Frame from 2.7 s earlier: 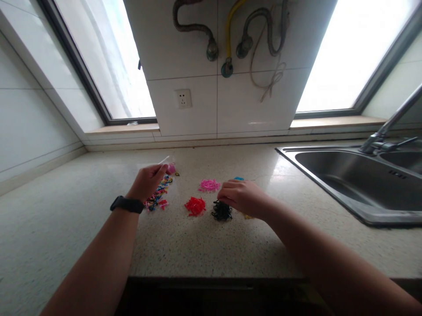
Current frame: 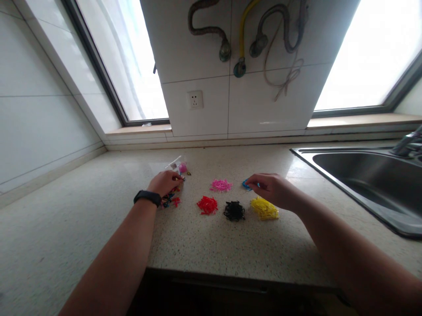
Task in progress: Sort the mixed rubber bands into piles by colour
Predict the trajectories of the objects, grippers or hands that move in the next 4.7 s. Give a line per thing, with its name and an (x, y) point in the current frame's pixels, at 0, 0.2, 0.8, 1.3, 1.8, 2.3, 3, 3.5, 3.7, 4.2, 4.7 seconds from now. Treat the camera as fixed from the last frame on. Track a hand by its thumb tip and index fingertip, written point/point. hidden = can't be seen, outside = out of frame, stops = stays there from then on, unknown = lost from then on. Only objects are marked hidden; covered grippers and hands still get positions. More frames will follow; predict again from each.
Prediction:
black rubber band: hidden hidden hidden hidden (195, 172) (225, 177) (231, 181) (232, 182) (233, 184) (233, 186) (233, 188)
left hand: (182, 181)/(182, 180) (182, 179)/(182, 180) (183, 181)/(182, 181) (182, 176)/(181, 178) (193, 174)/(193, 176) (223, 180)/(222, 183) (231, 185)/(229, 189) (233, 186)/(230, 192) stops
right hand: (251, 186)/(246, 187) (250, 186)/(246, 187) (250, 186)/(246, 187) (250, 187)/(246, 187) (249, 186)/(245, 187) (238, 188)/(236, 188) (237, 187)/(236, 185) (237, 188)/(236, 185) stops

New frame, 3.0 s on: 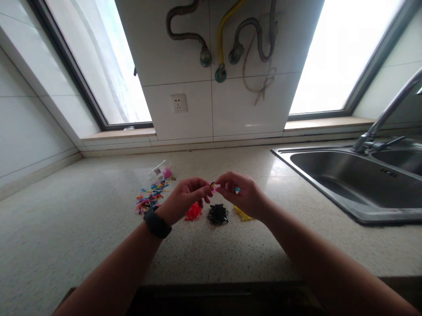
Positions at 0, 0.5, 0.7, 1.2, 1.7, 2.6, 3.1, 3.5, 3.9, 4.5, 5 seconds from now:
black rubber band: (212, 184) (213, 185) (214, 187) (213, 190) (213, 191) (209, 191) (209, 191) (214, 194) (216, 194) (214, 209) hidden
yellow rubber band: (212, 187) (213, 189) (215, 189) (215, 190) (215, 192) (231, 177) (227, 185) stops
left hand: (212, 188)/(210, 193) (213, 189)/(212, 196) (214, 189)/(213, 197) (214, 189)/(212, 197) (214, 189)/(211, 197) (209, 188)/(212, 193) (207, 189)/(210, 193) (209, 194)/(210, 193) (212, 200)/(211, 195) (212, 212)/(211, 209) (212, 213)/(210, 213)
right hand: (217, 190)/(217, 188) (218, 191)/(217, 188) (218, 191)/(217, 190) (219, 192)/(215, 190) (219, 192)/(216, 192) (230, 178)/(233, 176) (228, 187)/(231, 183) (229, 187)/(234, 183) stops

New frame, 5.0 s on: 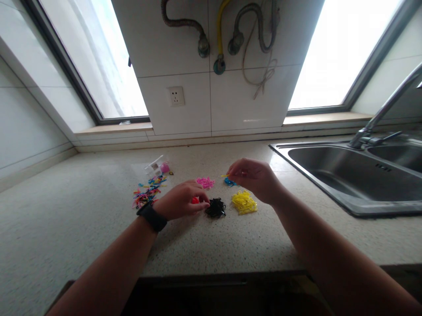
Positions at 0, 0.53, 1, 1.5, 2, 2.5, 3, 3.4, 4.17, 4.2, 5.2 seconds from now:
yellow rubber band: (225, 176) (232, 170) (235, 165) (239, 165) (250, 195) hidden hidden hidden hidden hidden hidden
left hand: (210, 207)/(208, 207) (199, 191)/(198, 194) (196, 190)/(195, 193) (195, 190)/(194, 192) (195, 189)/(194, 192) (194, 189)/(192, 192) (191, 185)/(190, 187) (151, 158)/(157, 162) (158, 181)/(159, 182) (158, 182)/(159, 182) (161, 178)/(161, 178)
right hand: (229, 179)/(231, 176) (232, 172)/(234, 171) (233, 172)/(236, 170) (239, 171)/(242, 169) (254, 196)/(254, 196) (255, 196)/(254, 197) (251, 187)/(251, 188) (246, 183)/(244, 184) (244, 184)/(244, 186) stops

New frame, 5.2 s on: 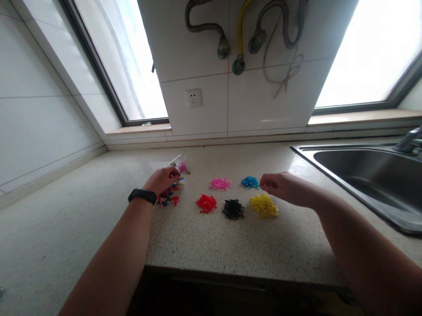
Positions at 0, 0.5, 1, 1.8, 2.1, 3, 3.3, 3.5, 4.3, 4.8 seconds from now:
blue rubber band: hidden (181, 179) (199, 168) (205, 169) (219, 177) (251, 183) hidden hidden hidden hidden
left hand: (179, 177)/(179, 177) (181, 177)/(182, 176) (198, 171)/(199, 168) (203, 170)/(205, 167) (217, 179)/(220, 175) (253, 189)/(253, 185) (226, 181)/(227, 181) (178, 159)/(182, 163) (164, 154)/(172, 161) (168, 154)/(174, 162)
right hand: (263, 188)/(263, 190) (262, 188)/(263, 191) (262, 188)/(263, 191) (262, 188)/(263, 190) (262, 178)/(262, 181) (266, 171)/(266, 174) (265, 173)/(265, 175) (263, 174)/(263, 177) (227, 178)/(226, 179) (188, 185)/(188, 182)

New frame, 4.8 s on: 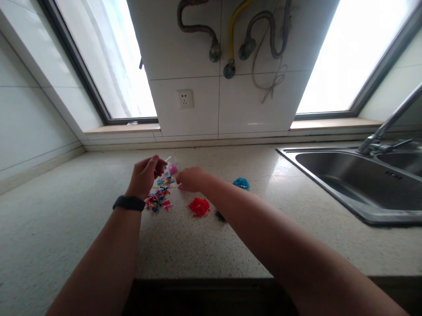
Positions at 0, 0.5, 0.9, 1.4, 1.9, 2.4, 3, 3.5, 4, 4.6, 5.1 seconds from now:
yellow rubber band: hidden hidden hidden hidden (248, 164) (255, 167) (251, 176) (256, 201) hidden hidden hidden
left hand: (158, 157)/(166, 165) (162, 159)/(168, 167) (162, 158)/(169, 168) (166, 161)/(172, 169) (171, 165)/(175, 173) (173, 166)/(177, 175) (175, 166)/(176, 175) (177, 168)/(179, 178) (175, 166)/(177, 175) (173, 176)/(172, 177) (173, 182)/(175, 181)
right hand: (180, 188)/(180, 185) (176, 188)/(177, 186) (176, 187)/(178, 186) (217, 181)/(217, 183) (252, 166)/(252, 172) (257, 171)/(256, 172) (255, 178)/(255, 177) (260, 203)/(258, 203) (254, 191)/(255, 192) (252, 187)/(252, 190) (251, 188)/(252, 191)

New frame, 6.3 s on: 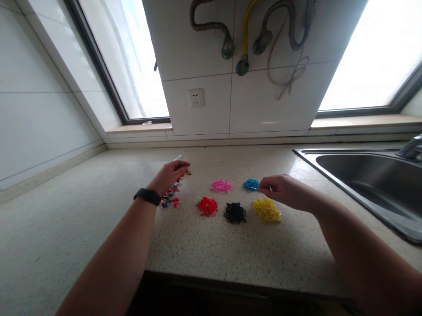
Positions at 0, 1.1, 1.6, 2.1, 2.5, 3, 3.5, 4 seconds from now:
blue rubber band: hidden (201, 168) (216, 174) (218, 177) (240, 189) (256, 185) hidden hidden
left hand: (188, 169)/(190, 167) (199, 165)/(198, 167) (212, 171)/(212, 174) (215, 173)/(213, 176) (239, 186)/(237, 188) (259, 184)/(254, 185) (254, 179)/(248, 180) (182, 161)/(186, 169)

